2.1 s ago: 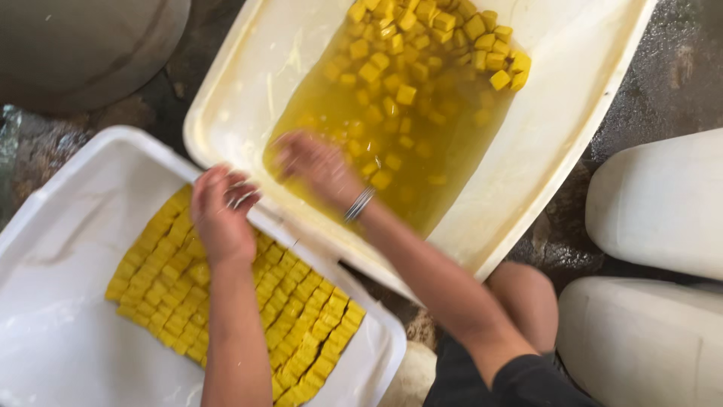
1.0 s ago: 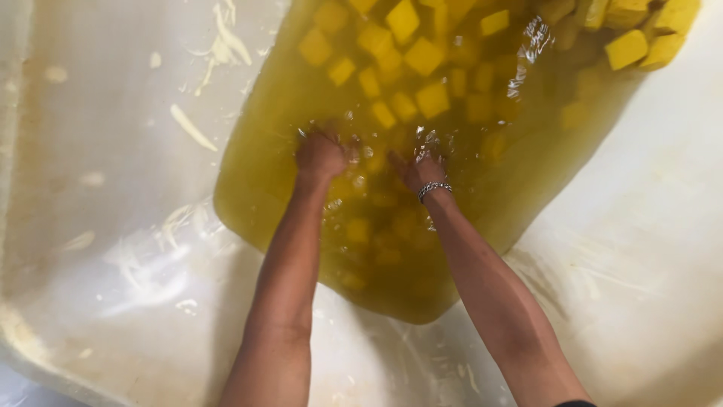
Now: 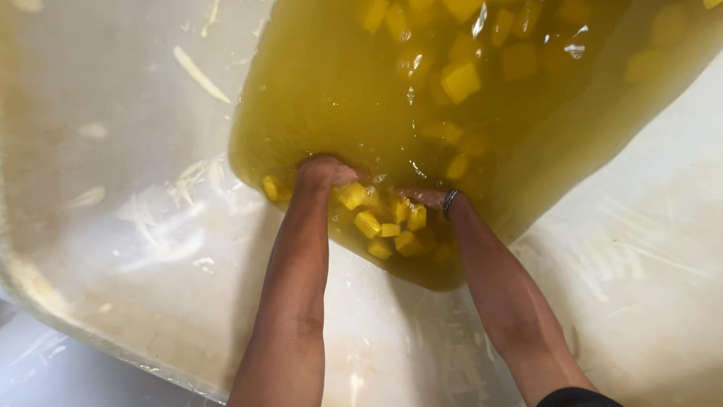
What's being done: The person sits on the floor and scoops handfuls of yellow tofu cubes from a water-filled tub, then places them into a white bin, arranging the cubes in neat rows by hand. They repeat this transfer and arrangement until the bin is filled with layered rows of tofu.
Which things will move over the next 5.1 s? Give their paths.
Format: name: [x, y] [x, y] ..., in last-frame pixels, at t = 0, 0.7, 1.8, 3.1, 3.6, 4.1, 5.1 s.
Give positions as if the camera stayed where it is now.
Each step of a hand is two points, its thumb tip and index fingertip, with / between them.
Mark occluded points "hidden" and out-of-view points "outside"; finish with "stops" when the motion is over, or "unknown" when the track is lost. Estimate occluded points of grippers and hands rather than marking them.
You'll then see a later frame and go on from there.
handful of yellow tofu cubes: [382, 219] [378, 228] [390, 225] [176, 284] [228, 276] hidden hidden
left hand: [377, 177]/[355, 149] [369, 172]/[362, 152] [397, 179]/[387, 184] [111, 240]/[114, 227] [193, 268]/[212, 261] [144, 104]/[71, 73] unknown
right hand: [377, 189]/[376, 186] [389, 185]/[377, 195] [405, 173]/[381, 182] [135, 250]/[110, 248] [197, 303]/[219, 278] [356, 13]/outside outside

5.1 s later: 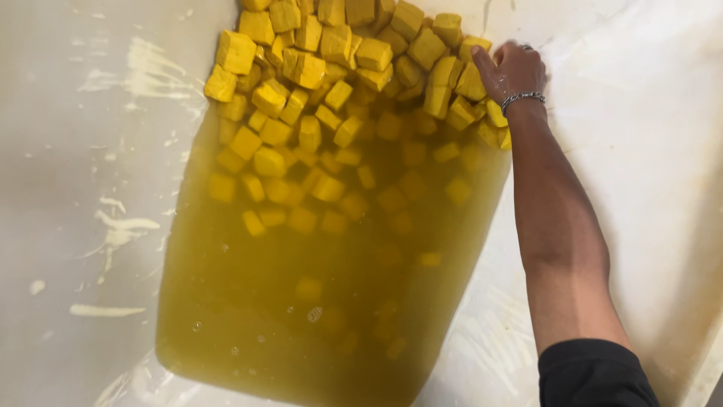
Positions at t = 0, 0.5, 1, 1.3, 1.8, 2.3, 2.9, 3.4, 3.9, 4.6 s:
right hand: [469, 53]/[492, 69] [459, 67]/[487, 68] [461, 89]/[466, 99] [459, 119]/[444, 124] [407, 183]/[399, 173] [393, 81]/[398, 35] [370, 167]/[380, 134] [360, 88]/[368, 73] [331, 105]/[361, 77] [302, 189]/[319, 185]

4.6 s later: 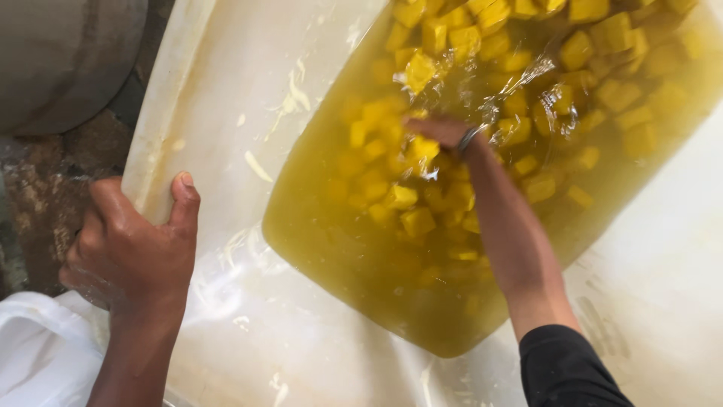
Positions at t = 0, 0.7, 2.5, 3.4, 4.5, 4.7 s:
left hand: [184, 186]/[126, 201] [190, 184]/[139, 204] [154, 227]/[114, 235] [127, 223]/[102, 207] [169, 188]/[114, 197] [180, 166]/[124, 168]
right hand: [408, 125]/[416, 128] [384, 133]/[380, 111] outside unknown

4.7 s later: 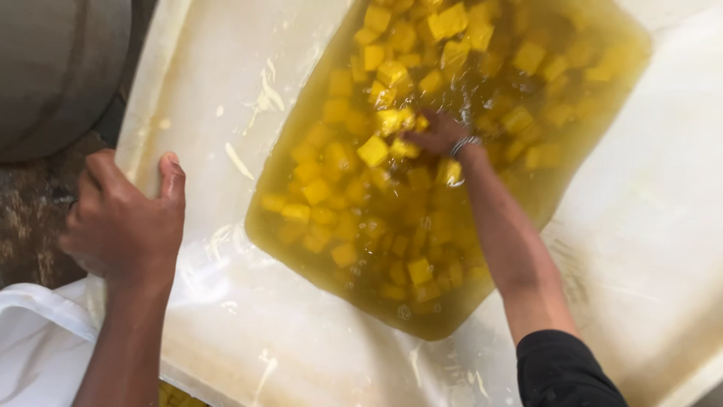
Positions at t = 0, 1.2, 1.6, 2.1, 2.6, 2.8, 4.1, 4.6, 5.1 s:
large handful of yellow tofu cubes: hidden [384, 223] [372, 244] [367, 259] [357, 252] [356, 258] [373, 274] [378, 275] [397, 269]
left hand: [165, 170]/[112, 172] [335, 181]/[308, 195] [334, 204]/[317, 204] [333, 210]/[334, 221] [337, 203]/[326, 202] [341, 209]/[337, 212] [387, 216]/[392, 224] [386, 226]/[372, 230] [408, 209]/[409, 226]
right hand: [398, 140]/[417, 111] [464, 196]/[466, 183] [436, 212]/[433, 216] [416, 222]/[397, 226] [394, 226]/[368, 231] [394, 222]/[367, 225] [392, 222]/[359, 232] [384, 220]/[355, 239] [400, 215]/[373, 225]

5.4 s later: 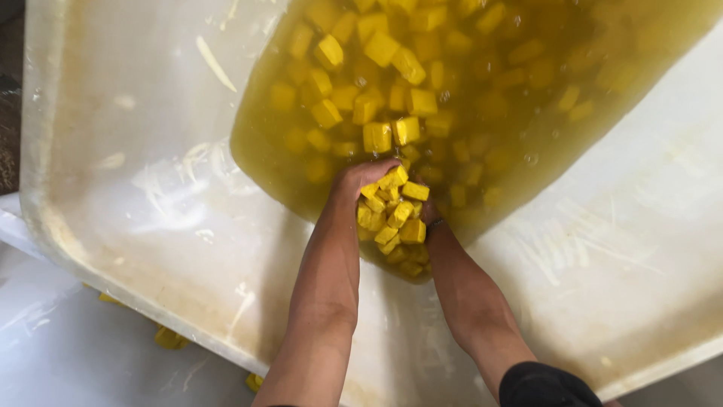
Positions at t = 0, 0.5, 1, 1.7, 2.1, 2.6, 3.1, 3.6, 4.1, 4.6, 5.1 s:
large handful of yellow tofu cubes: [392, 210] [391, 208] outside [188, 306] [176, 333] [176, 333] hidden hidden hidden hidden hidden
handful of yellow tofu cubes: hidden hidden hidden hidden hidden hidden hidden hidden [394, 206] [390, 229] [383, 226]
left hand: [415, 154]/[395, 163] [435, 118]/[406, 110] outside/[12, 137] [154, 261]/[179, 256] [68, 222]/[86, 214] [349, 114]/[340, 121] [314, 110]/[259, 110] [353, 118]/[324, 134] [399, 170]/[376, 162] [400, 178]/[393, 175] [396, 182]/[378, 182]
right hand: [407, 146]/[378, 147] [413, 119]/[372, 116] [109, 199]/[42, 210] [146, 258]/[160, 266] [206, 247]/[224, 203] [463, 104]/[469, 101] [490, 122]/[522, 121] [460, 148]/[466, 160] [423, 178]/[411, 191] [430, 184]/[391, 199] [418, 184]/[381, 196]

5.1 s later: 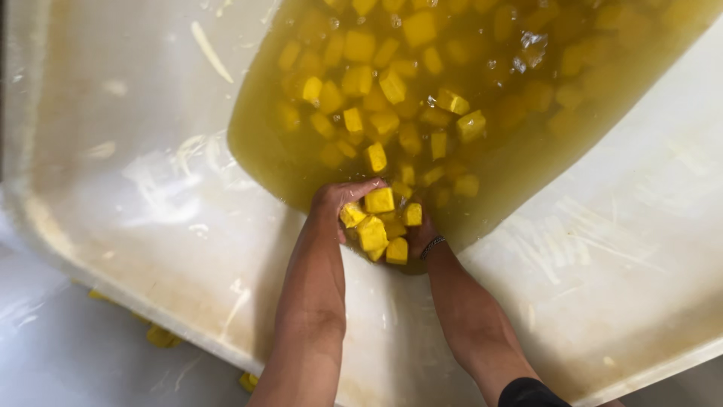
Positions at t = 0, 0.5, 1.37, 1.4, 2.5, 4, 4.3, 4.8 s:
handful of yellow tofu cubes: [381, 224] [350, 203] [173, 334] [177, 329] [178, 326] hidden hidden hidden
handful of yellow tofu cubes: hidden hidden hidden hidden hidden [377, 195] [361, 202] [351, 199]
left hand: [395, 179]/[376, 179] [371, 121]/[357, 128] [146, 257]/[182, 251] [149, 256]/[184, 251] [337, 89]/[327, 93] [389, 147]/[372, 139] [372, 158]/[352, 148] [367, 148]/[349, 141]
right hand: [416, 182]/[379, 193] [396, 114]/[333, 128] [186, 231]/[187, 246] [188, 230]/[189, 242] [474, 90]/[481, 92] [392, 145]/[371, 159] [382, 154]/[356, 164] [378, 154]/[342, 162]

